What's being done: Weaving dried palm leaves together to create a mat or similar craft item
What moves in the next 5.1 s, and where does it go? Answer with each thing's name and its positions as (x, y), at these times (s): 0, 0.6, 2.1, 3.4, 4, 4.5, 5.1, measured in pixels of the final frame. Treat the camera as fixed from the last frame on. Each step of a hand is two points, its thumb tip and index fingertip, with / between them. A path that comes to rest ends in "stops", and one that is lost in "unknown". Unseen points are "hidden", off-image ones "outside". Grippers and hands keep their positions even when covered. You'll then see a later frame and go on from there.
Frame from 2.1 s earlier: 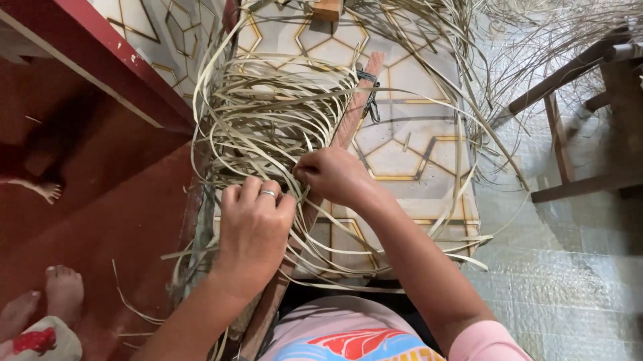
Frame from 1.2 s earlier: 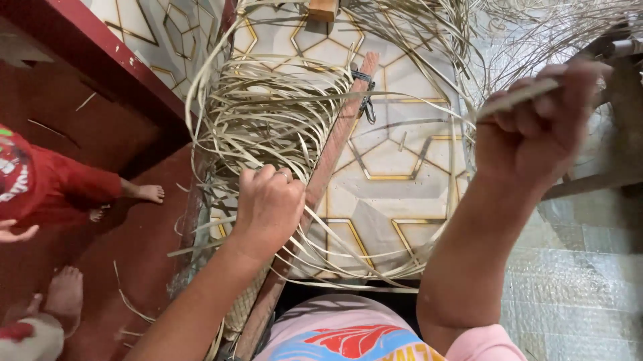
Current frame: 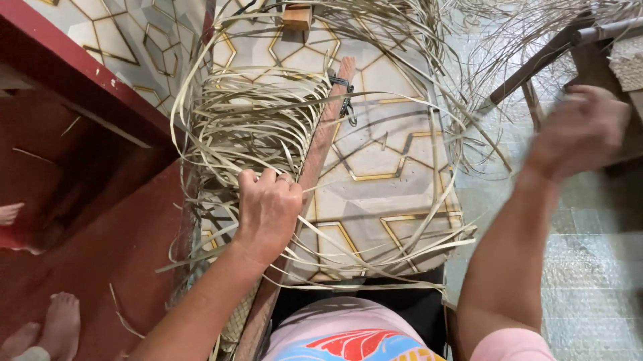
partly woven mat of dried palm leaf strips: (253, 148) (251, 162) (235, 167) (237, 178) (241, 169) (223, 191) (219, 191)
left hand: (290, 199)/(291, 201) (260, 212)/(270, 216) (237, 198)/(243, 195) (136, 143)/(141, 157) (256, 203)/(249, 207) (166, 168)/(161, 178) (136, 144)/(141, 154)
right hand: (579, 101)/(567, 94) (314, 198)/(306, 196) (264, 200)/(262, 192) (278, 204)/(283, 211) (279, 205)/(277, 213) (254, 214)/(262, 168) (290, 214)/(292, 217)

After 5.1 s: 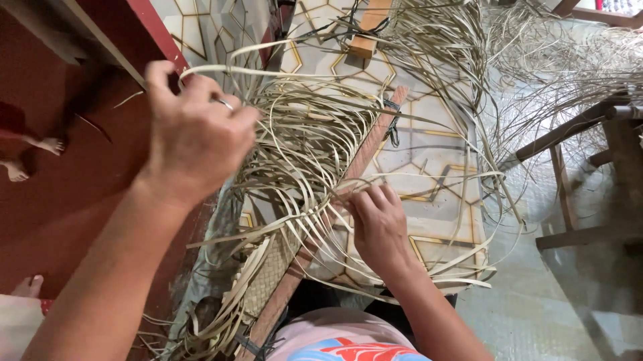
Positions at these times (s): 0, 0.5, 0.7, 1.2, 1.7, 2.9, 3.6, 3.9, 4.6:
partly woven mat of dried palm leaf strips: (297, 165) (306, 153) (302, 154) (303, 175) (304, 170) (288, 171) (287, 164) (286, 167) (294, 165)
left hand: (251, 110)/(251, 119) (324, 155)/(322, 168) (318, 152)/(312, 168) (276, 101)/(277, 107) (310, 142)/(301, 157) (277, 207)/(274, 224) (286, 208)/(284, 219) (288, 210)/(290, 218) (282, 206)/(276, 212)
right hand: (347, 201)/(347, 204) (338, 173)/(347, 166) (341, 180)/(346, 184) (391, 183)/(384, 178) (565, 108)/(552, 94) (335, 86)/(340, 95) (292, 189)/(299, 186) (300, 203)/(313, 202) (310, 217)/(318, 213)

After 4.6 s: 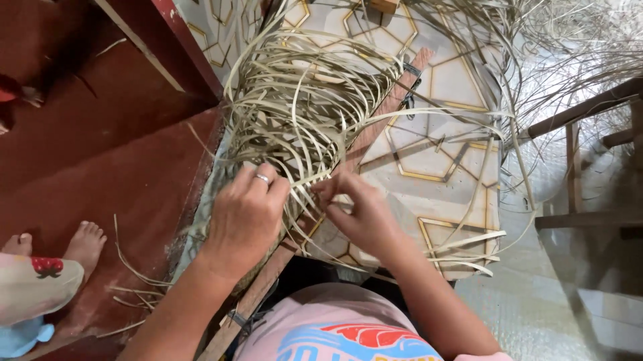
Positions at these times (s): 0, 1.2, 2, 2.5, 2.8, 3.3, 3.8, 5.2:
partly woven mat of dried palm leaf strips: (299, 140) (304, 130) (306, 132) (316, 135) (312, 131) (306, 134) (315, 137) (320, 137)
left hand: (284, 187)/(277, 194) (294, 185)/(288, 183) (302, 188)/(296, 183) (296, 189)/(298, 187) (296, 186)/(297, 188) (298, 191)/(295, 194) (306, 215)/(304, 215) (305, 205)/(310, 188)
right hand: (316, 201)/(326, 198) (620, 204)/(619, 199) (456, 152)/(447, 150) unknown

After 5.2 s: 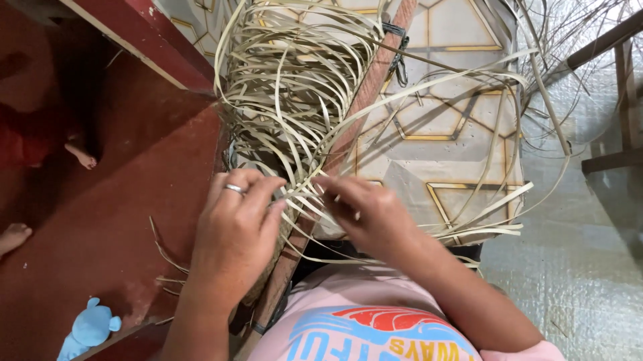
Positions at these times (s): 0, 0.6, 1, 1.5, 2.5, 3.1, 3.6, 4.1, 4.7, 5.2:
partly woven mat of dried palm leaf strips: (283, 125) (279, 125) (283, 119) (291, 116) (306, 115) (308, 111) (299, 114) (299, 110) (308, 112) (305, 112)
left hand: (280, 200)/(281, 181) (264, 157)/(259, 154) (299, 189)/(292, 182) (287, 179)/(287, 180) (299, 185)/(307, 181) (294, 177)/(298, 175) (305, 181)/(306, 184) (308, 182)/(302, 188) (308, 181)/(305, 184) (302, 179)/(305, 180)
right hand: (324, 205)/(313, 184) (514, 49)/(520, 40) (322, 178)/(317, 174) (327, 188)/(319, 184) (335, 192)/(321, 180) (335, 190)/(324, 180) (338, 181)/(320, 170) (310, 165)/(312, 165) (334, 209)/(339, 205) (345, 175)/(358, 165)

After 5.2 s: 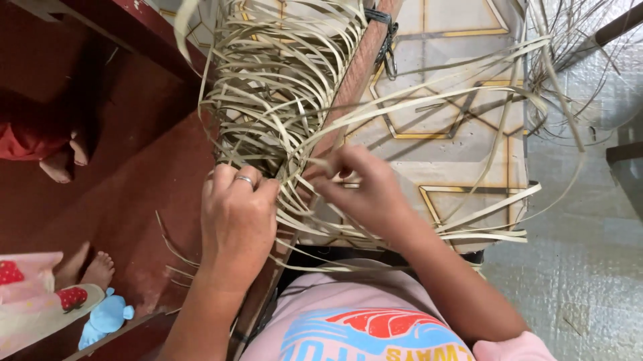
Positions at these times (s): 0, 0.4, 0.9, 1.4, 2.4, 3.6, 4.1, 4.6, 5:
left hand: (271, 191)/(274, 192) (261, 195)/(274, 193) (278, 189)/(279, 192) (280, 186)/(283, 186) (291, 187)/(279, 189) (297, 177)/(287, 188) (292, 174)/(278, 184) (283, 174)/(287, 181) (296, 176)/(291, 181)
right hand: (316, 186)/(330, 175) (300, 199)/(302, 194) (293, 199)/(301, 197) (294, 204)/(295, 211) (307, 166)/(303, 168) (306, 222)/(308, 206) (300, 200)/(316, 198) (311, 184)/(312, 183) (327, 161)/(329, 136)

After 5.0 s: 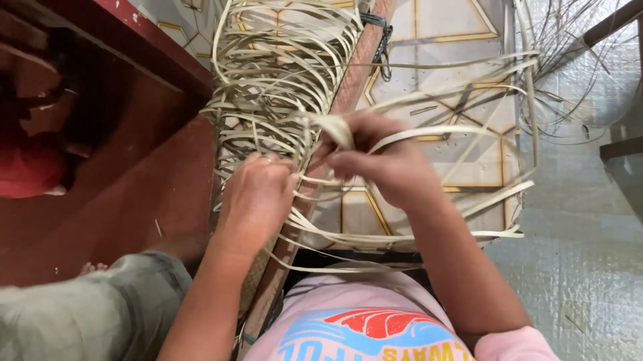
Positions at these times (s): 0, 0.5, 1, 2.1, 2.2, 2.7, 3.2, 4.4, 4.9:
left hand: (294, 180)/(289, 184) (293, 177)/(274, 193) (294, 175)/(292, 185) (298, 172)/(290, 177) (296, 171)/(287, 178) (290, 173)/(288, 183) (297, 167)/(288, 183) (255, 23)/(254, 28) (234, 111)/(219, 105)
right hand: (324, 163)/(325, 140) (289, 152)/(290, 154) (322, 220)/(323, 209) (319, 174)/(317, 164) (314, 170)/(314, 168) (335, 138)/(344, 132) (374, 281)/(385, 240) (393, 180)/(406, 193) (307, 149)/(300, 129)

